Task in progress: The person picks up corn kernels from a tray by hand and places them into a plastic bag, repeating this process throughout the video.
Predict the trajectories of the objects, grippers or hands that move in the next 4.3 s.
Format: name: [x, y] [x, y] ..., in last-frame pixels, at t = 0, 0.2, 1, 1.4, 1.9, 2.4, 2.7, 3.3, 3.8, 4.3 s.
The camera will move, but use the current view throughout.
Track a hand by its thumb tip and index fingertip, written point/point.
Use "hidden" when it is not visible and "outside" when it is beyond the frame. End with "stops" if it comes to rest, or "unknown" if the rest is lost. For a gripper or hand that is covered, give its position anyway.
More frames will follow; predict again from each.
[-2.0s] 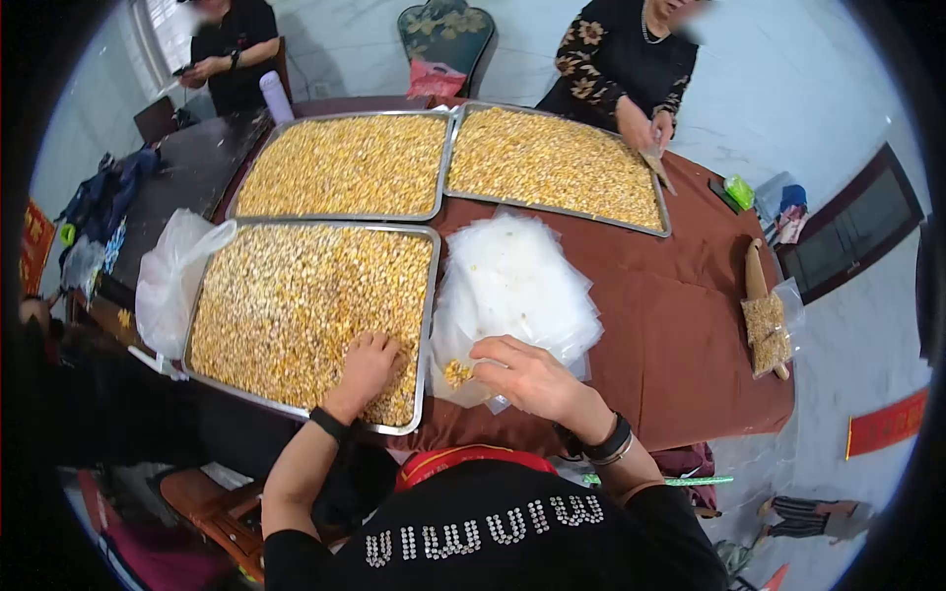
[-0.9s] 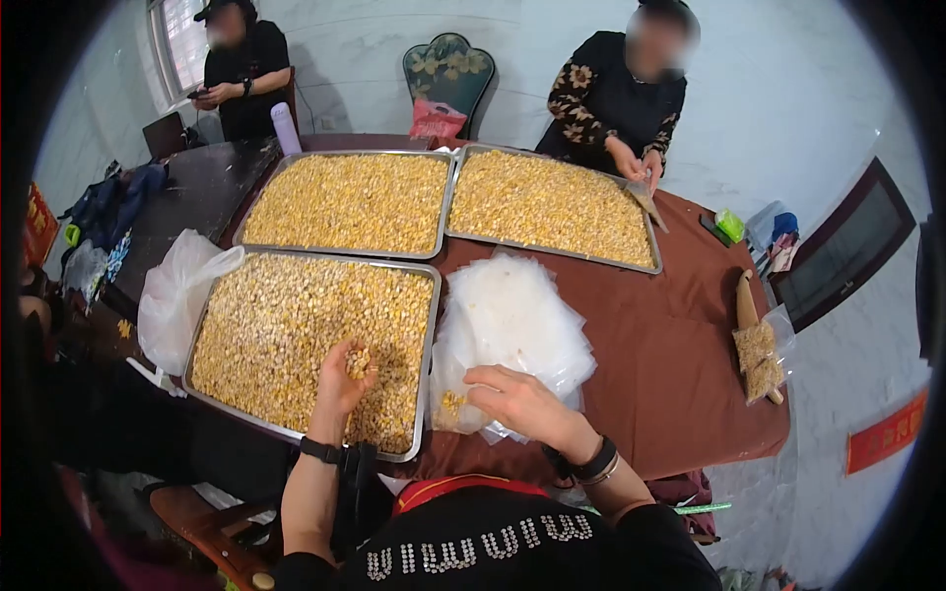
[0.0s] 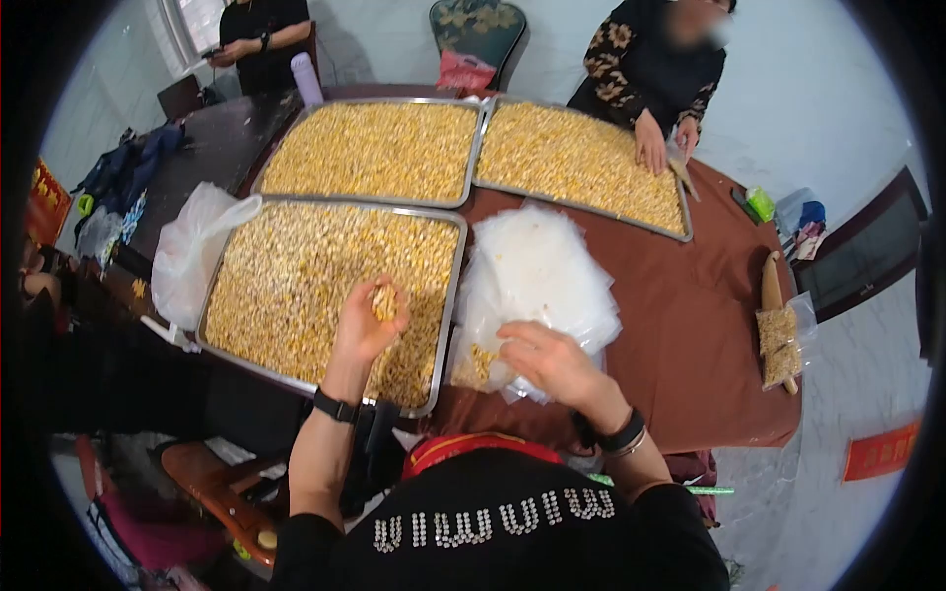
handful of corn kernels: [384, 301] [419, 286] [475, 330] hidden hidden hidden hidden hidden hidden hidden
handful of corn kernels: hidden hidden hidden hidden hidden hidden hidden [364, 312] [466, 307] [473, 315]
left hand: [374, 278]/[385, 275] [406, 262]/[423, 260] [486, 304]/[494, 300] [490, 322]/[499, 315] [434, 285]/[443, 281] [410, 344]/[419, 323] [386, 329]/[392, 315] [356, 290]/[369, 291] [453, 265]/[472, 276] [468, 287]/[484, 299]

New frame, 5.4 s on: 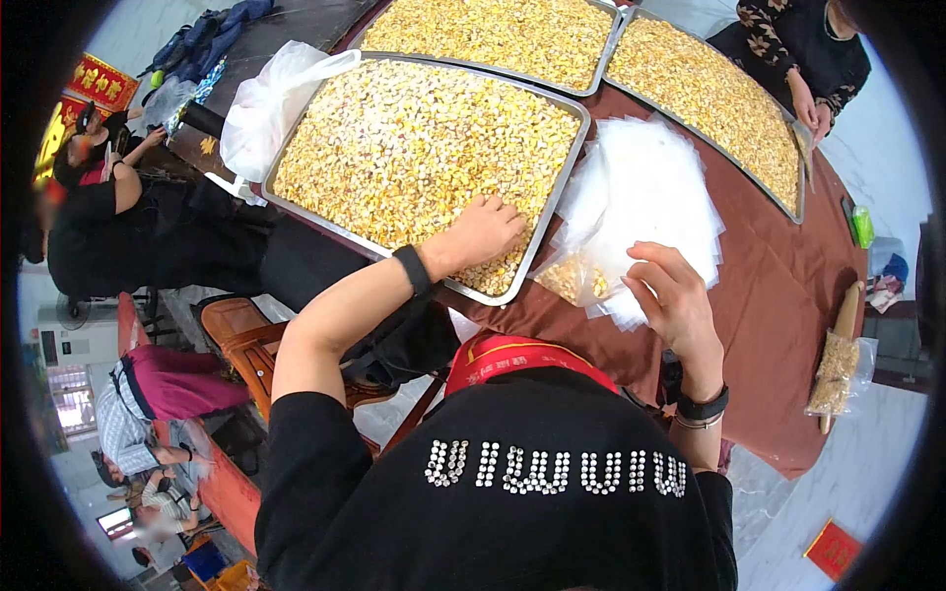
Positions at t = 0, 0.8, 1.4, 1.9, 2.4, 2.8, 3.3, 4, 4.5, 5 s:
clear plastic bag of corn kernels: [585, 270] [574, 264] [601, 271] [591, 271] [584, 273] [586, 272] [576, 273] [624, 283] [619, 275] [589, 268]
handful of corn kernels: hidden [454, 163] [603, 219] [588, 175] hidden hidden hidden hidden hidden hidden
handful of corn kernels: hidden hidden hidden hidden hidden hidden [456, 170] [470, 196] [475, 204] [480, 183]
left hand: [513, 243]/[515, 225] [445, 141]/[458, 143] [605, 175]/[619, 192] [578, 149]/[593, 165] [513, 198]/[514, 184] [485, 223]/[495, 214] [445, 150]/[457, 147] [459, 174]/[468, 177] [456, 174]/[473, 179] [471, 155]/[482, 155]
right hand: [632, 280]/[639, 274] [615, 269]/[620, 261] [630, 280]/[636, 272] [629, 280]/[636, 275] [631, 281]/[636, 274] [632, 285]/[638, 278] [627, 276]/[632, 268] [650, 301]/[654, 289] [648, 292]/[646, 286] [628, 259]/[629, 252]

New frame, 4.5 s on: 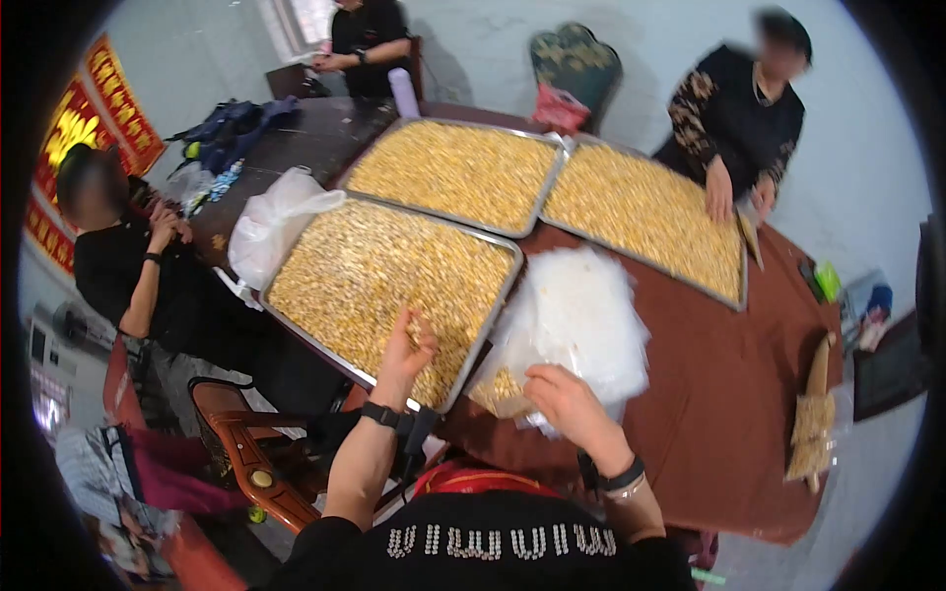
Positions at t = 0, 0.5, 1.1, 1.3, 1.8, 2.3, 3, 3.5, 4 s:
clear plastic bag of corn kernels: [506, 384] [480, 380] [484, 380] [488, 382] [488, 389] [493, 385] [472, 381] [476, 393] [490, 384]
handful of corn kernels: [415, 332] [419, 316] [463, 307] [474, 327] [485, 334] [484, 339] hidden hidden hidden
left hand: [401, 308]/[414, 313] [413, 294]/[421, 294] [467, 271]/[479, 277] [485, 290]/[492, 298] [489, 293]/[494, 300] [482, 304]/[488, 326] [482, 333]/[485, 343] [493, 355]/[501, 346] [451, 380]/[458, 354]
right hand: [532, 397]/[531, 392] [510, 372]/[511, 366] [493, 367]/[491, 359] [497, 373]/[496, 367] [499, 378]/[500, 373] [502, 382]/[508, 377] [491, 391]/[489, 381] [499, 385]/[503, 378] [508, 385]/[514, 378]

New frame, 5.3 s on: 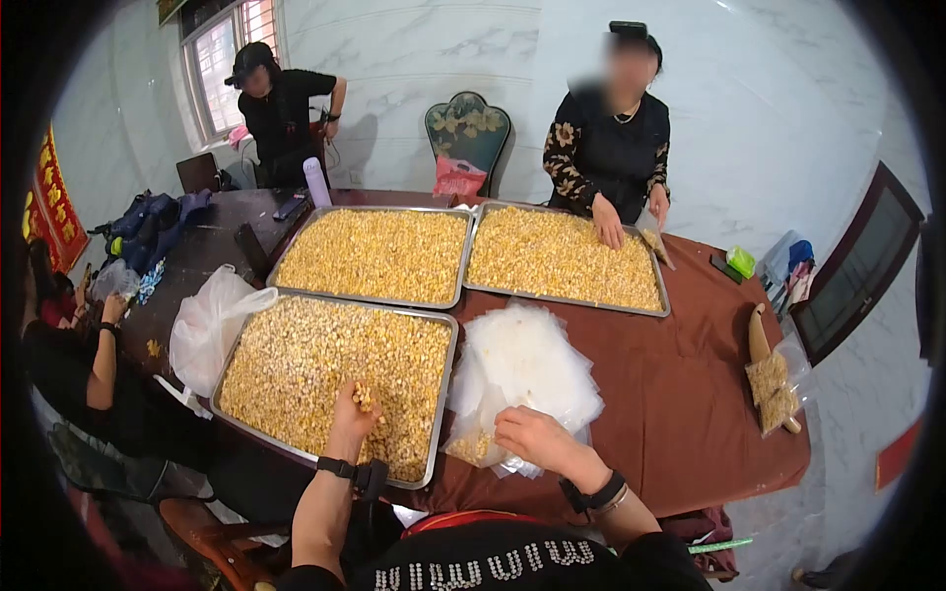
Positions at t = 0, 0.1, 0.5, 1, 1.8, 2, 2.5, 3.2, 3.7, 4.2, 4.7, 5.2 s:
clear plastic bag of corn kernels: [477, 436] [477, 435] [471, 437] [490, 441] [484, 440] [482, 440] [480, 438] [468, 440] [466, 436] [462, 424] [464, 418] [480, 429]
handful of corn kernels: [367, 397] [364, 399] [379, 397] [481, 400] [465, 397] [463, 397] [472, 396] hidden hidden hidden hidden hidden
left hand: [352, 379]/[363, 381] [347, 380]/[360, 380] [365, 379]/[377, 379] [463, 362]/[480, 378] [455, 370]/[472, 376] [455, 370]/[473, 380] [446, 367]/[469, 380] [421, 425]/[420, 395] [417, 442]/[418, 429] [405, 389]/[404, 374] [404, 385]/[407, 390] [439, 356]/[451, 363]
right hand: [500, 442]/[502, 435] [500, 441]/[500, 433] [499, 447]/[501, 440] [507, 445]/[509, 439] [504, 446]/[504, 441] [501, 446]/[502, 440] [497, 445]/[499, 439] [497, 446]/[499, 440] [499, 440]/[498, 433] [490, 424]/[491, 416] [491, 416]/[492, 410] [504, 434]/[501, 429]

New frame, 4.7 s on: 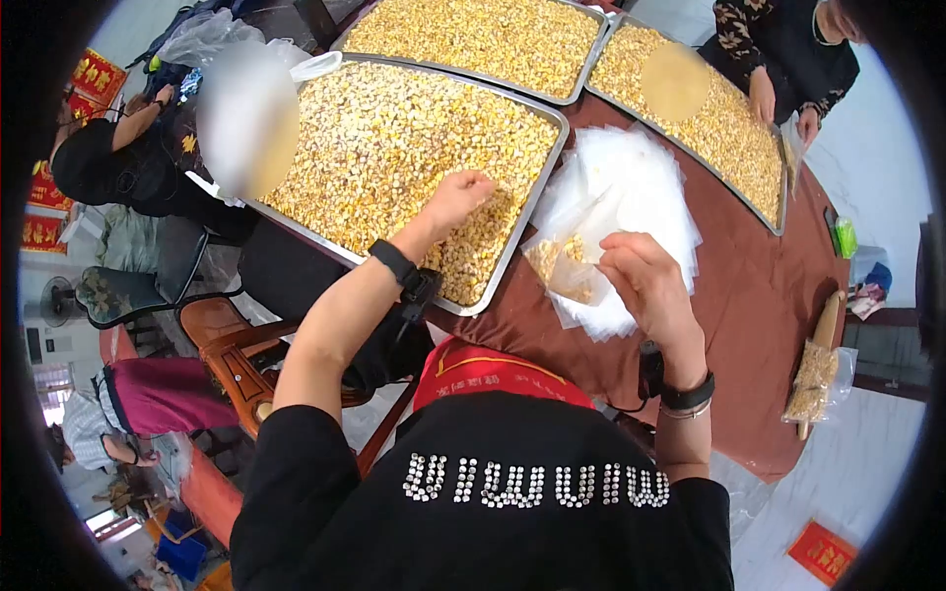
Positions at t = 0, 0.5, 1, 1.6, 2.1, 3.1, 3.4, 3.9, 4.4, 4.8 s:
clear plastic bag of corn kernels: [569, 260] [582, 280] [576, 292] [582, 271] [592, 271] [558, 287] [561, 287] [563, 287] [586, 293] [585, 297]
handful of corn kernels: hidden [573, 205] [573, 219] [587, 223] hidden hidden hidden hidden hidden hidden
handful of corn kernels: hidden hidden hidden hidden hidden hidden hidden [483, 186] [593, 240] [605, 253]
left hand: [487, 184]/[489, 191] [566, 163]/[582, 178] [575, 170]/[580, 192] [592, 187]/[601, 191] [614, 209]/[625, 191] [481, 214]/[477, 200] [470, 181]/[472, 181] [481, 157]/[497, 159] [601, 202]/[607, 211] [610, 214]/[612, 233]
right hand: [606, 270]/[612, 263] [609, 299]/[608, 290] [592, 299]/[600, 293] [600, 290]/[604, 284] [607, 288]/[613, 284] [608, 297]/[614, 292] [608, 298]/[614, 293] [600, 299]/[607, 293] [608, 314]/[614, 303] [604, 311]/[611, 302]

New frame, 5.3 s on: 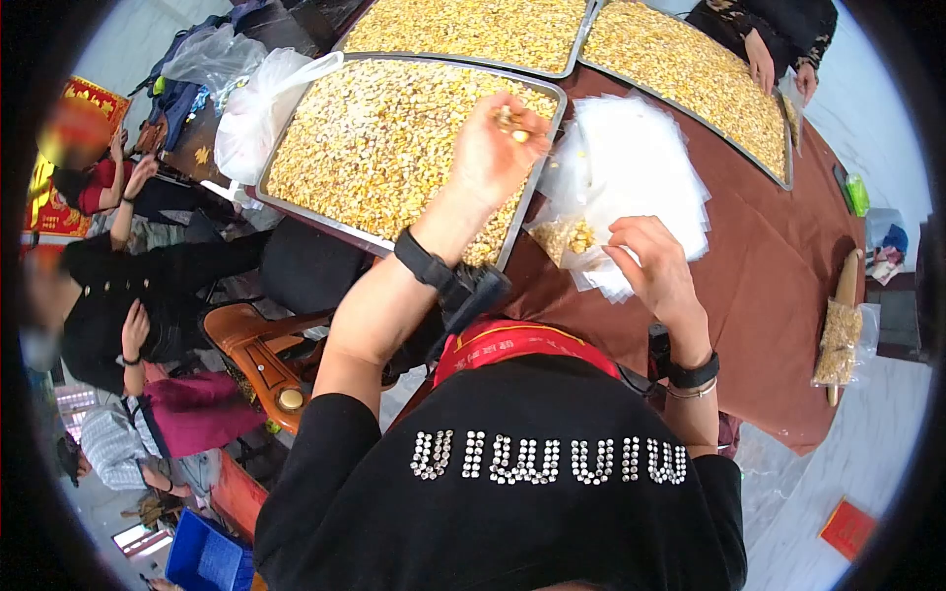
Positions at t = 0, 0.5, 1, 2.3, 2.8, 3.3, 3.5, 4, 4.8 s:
handful of corn kernels: hidden hidden [445, 163] [591, 176] hidden hidden hidden hidden hidden
left hand: [502, 98]/[511, 113] [507, 205]/[510, 190] [441, 144]/[450, 141] [589, 145]/[602, 159] [472, 116]/[482, 123] [521, 173]/[526, 158] [508, 188]/[515, 180] [535, 165]/[535, 147] [465, 168]/[465, 162]

